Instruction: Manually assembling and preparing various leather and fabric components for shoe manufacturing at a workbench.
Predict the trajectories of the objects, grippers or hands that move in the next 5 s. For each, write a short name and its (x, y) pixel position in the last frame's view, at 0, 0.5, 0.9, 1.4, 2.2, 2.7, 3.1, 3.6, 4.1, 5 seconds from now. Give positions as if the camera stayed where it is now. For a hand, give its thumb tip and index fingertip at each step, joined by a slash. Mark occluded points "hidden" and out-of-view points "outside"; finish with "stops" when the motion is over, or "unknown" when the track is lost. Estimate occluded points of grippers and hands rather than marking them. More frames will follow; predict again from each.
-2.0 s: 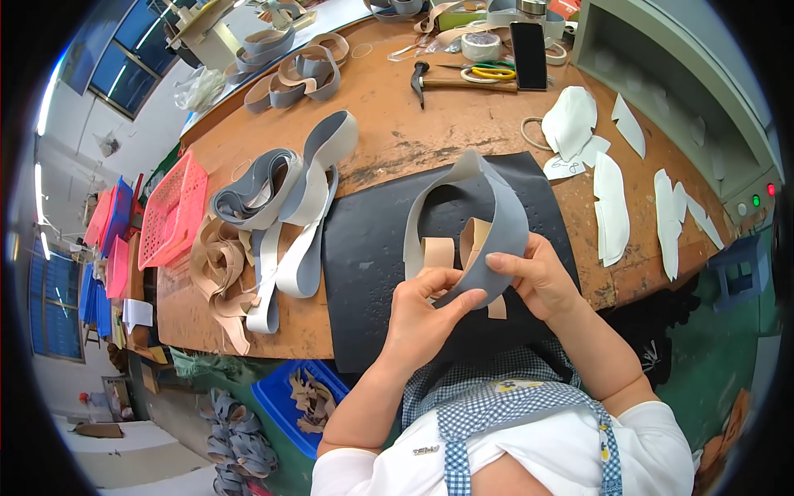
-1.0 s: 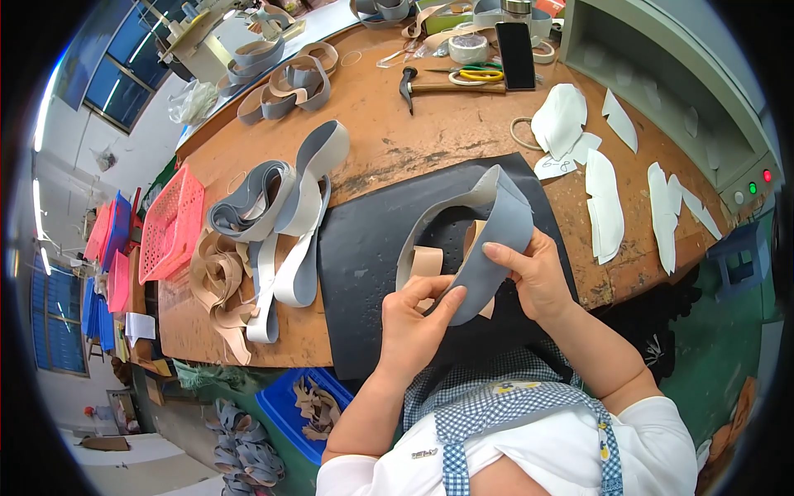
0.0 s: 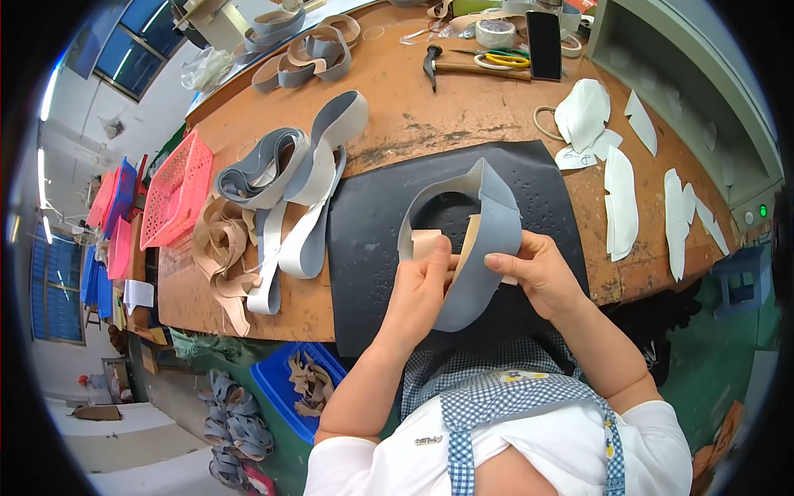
blue-grey leather shoe upper loop with tan lining: (491, 239) (491, 240) (494, 241) (488, 252) (484, 246) (455, 185) (451, 209) (470, 210) (454, 236) (444, 259)
left hand: (455, 247)/(468, 272) (479, 277)/(476, 271) (484, 278)/(483, 268) (485, 270)/(486, 261) (474, 263)/(475, 269) (423, 248)/(425, 232) (458, 246)/(437, 216) (433, 224)/(461, 209) (467, 266)/(463, 233) (431, 307)/(451, 264)
right hand: (490, 262)/(482, 244) (485, 263)/(477, 243) (494, 239)/(483, 225) (489, 235)/(479, 229) (470, 245)/(484, 211) (477, 108)/(464, 107) (484, 253)/(483, 210) (497, 277)/(505, 255) (493, 288)/(511, 247) (490, 306)/(493, 270)

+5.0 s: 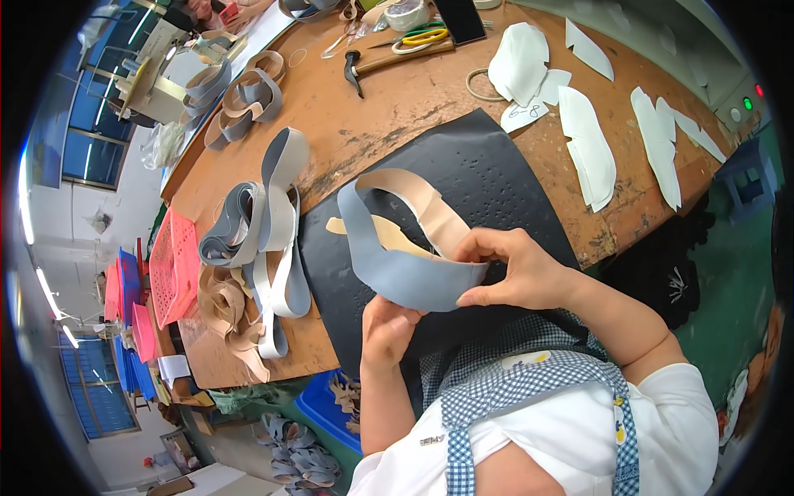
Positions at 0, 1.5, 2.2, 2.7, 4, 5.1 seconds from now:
blue-grey leather shoe upper loop with tan lining: (403, 270) (405, 256) (408, 254) (405, 262) (425, 273) (409, 240)
left hand: (401, 321)/(414, 271) (430, 277)/(423, 264) (425, 272)/(420, 259) (426, 280)/(419, 269) (343, 242)/(324, 237) (421, 271)/(406, 259)
right hand: (462, 304)/(458, 266) (454, 283)/(465, 283) (451, 283)/(447, 277) (451, 297)/(442, 282) (440, 249)/(436, 235) (483, 277)/(467, 256)

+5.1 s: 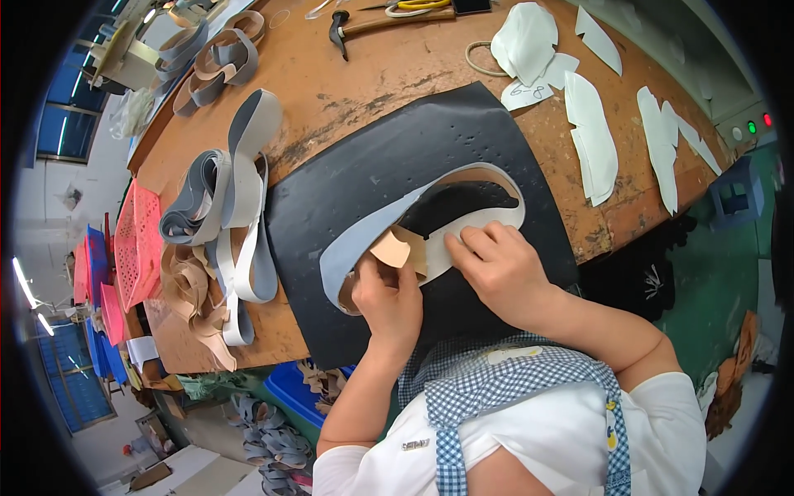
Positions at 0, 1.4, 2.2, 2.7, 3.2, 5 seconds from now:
blue-grey leather shoe upper loop with tan lining: (391, 221) (404, 236) (415, 240) (419, 240) (434, 236) (426, 223)
left hand: (402, 255)/(386, 241) (427, 266)/(421, 259) (424, 282)/(446, 245) (439, 282)/(447, 243) (464, 283)/(476, 238) (482, 259)/(510, 215)
right hand: (471, 266)/(456, 242) (461, 243)/(467, 243) (500, 222)/(504, 220) (498, 217)/(501, 215) (521, 226)/(527, 218) (519, 216)/(508, 198)

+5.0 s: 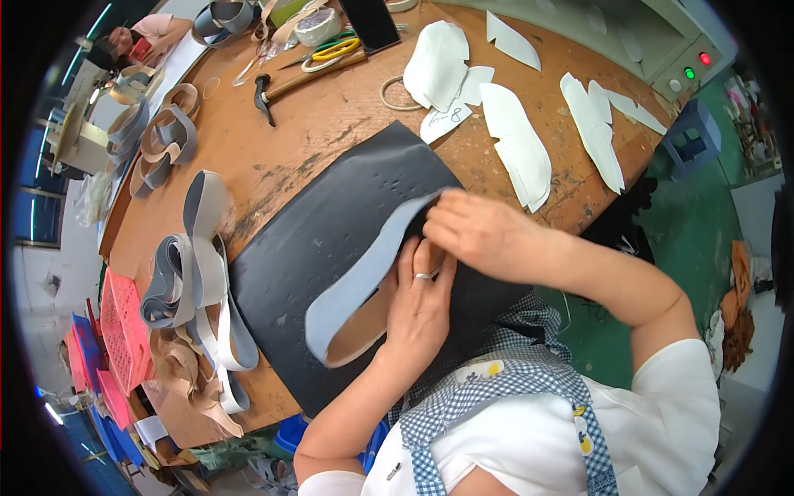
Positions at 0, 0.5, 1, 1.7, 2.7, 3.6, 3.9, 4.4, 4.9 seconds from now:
blue-grey leather shoe upper loop with tan lining: (370, 273) (330, 270) (336, 276) (336, 281) (406, 227) (456, 194) (455, 199) (444, 204) (457, 206)
left hand: (433, 291)/(447, 244) (289, 325)/(292, 287) (389, 323)/(393, 305) (387, 327)/(390, 307) (419, 309)/(430, 270) (408, 303)/(420, 264) (410, 271)/(413, 261) (386, 245)/(410, 260) (428, 260)/(425, 264)
right hand: (454, 245)/(439, 232) (449, 303)/(433, 284) (426, 302)/(413, 288) (430, 309)/(417, 296) (471, 247)/(467, 237) (442, 263)/(451, 209) (434, 263)/(441, 216) (455, 278)/(443, 263) (448, 275)/(433, 244)

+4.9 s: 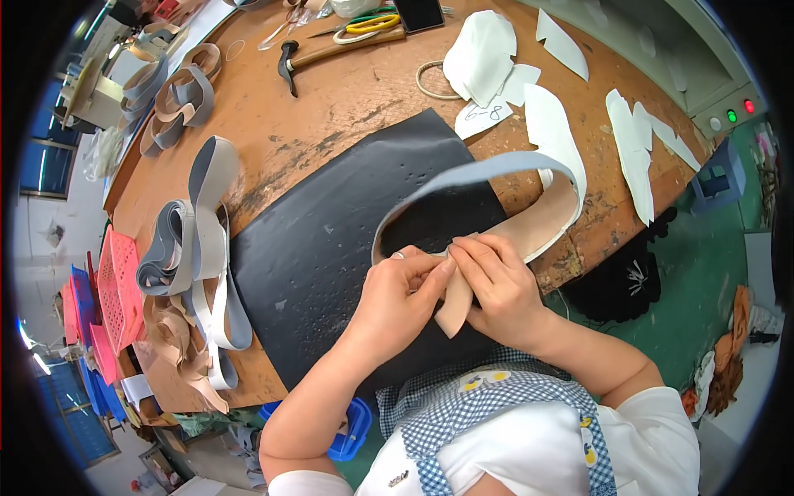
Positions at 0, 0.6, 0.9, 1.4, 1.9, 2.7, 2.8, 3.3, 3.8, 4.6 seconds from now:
blue-grey leather shoe upper loop with tan lining: (486, 211) (491, 224) (495, 207) (490, 204) (475, 220) (455, 239) (452, 247) (453, 248) (452, 251) (454, 238)
left hand: (447, 265)/(442, 267) (449, 261)/(448, 258) (433, 248)/(432, 269) (440, 263)/(427, 268) (422, 292)/(409, 293) (417, 313)/(407, 311) (408, 313)/(403, 316) (408, 314)/(404, 317) (405, 319)/(400, 319) (412, 326)/(408, 323)
right hand: (464, 282)/(455, 248) (481, 268)/(473, 249) (462, 299)/(457, 266) (467, 296)/(462, 257) (457, 312)/(456, 267) (451, 327)/(444, 276) (450, 332)/(441, 281) (448, 341)/(432, 293) (438, 348)/(420, 296) (429, 325)/(419, 300)

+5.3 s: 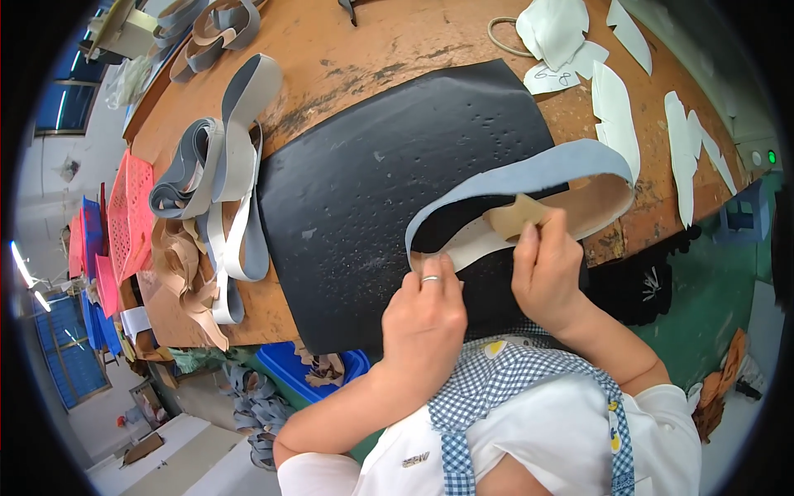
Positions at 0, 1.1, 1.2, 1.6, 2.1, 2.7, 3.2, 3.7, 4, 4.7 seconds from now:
blue-grey leather shoe upper loop with tan lining: (515, 192) (501, 206) (500, 203) (490, 233) (479, 226) (478, 240) (503, 202) (478, 209) (476, 213) (470, 211)
left hand: (452, 290)/(445, 266) (453, 255)/(444, 254) (455, 256)/(444, 258) (431, 278)/(419, 268) (426, 277)/(416, 272) (428, 278)/(418, 271) (408, 299)/(413, 284) (405, 305)/(409, 269) (408, 306)/(423, 275) (416, 273)/(416, 270)
right hand: (523, 228)/(526, 222) (473, 282)/(474, 246) (472, 286)/(475, 244) (470, 300)/(476, 264) (460, 312)/(456, 264) (457, 320)/(446, 271) (458, 315)/(435, 267) (468, 303)/(451, 277) (480, 292)/(463, 272) (459, 299)/(441, 274)

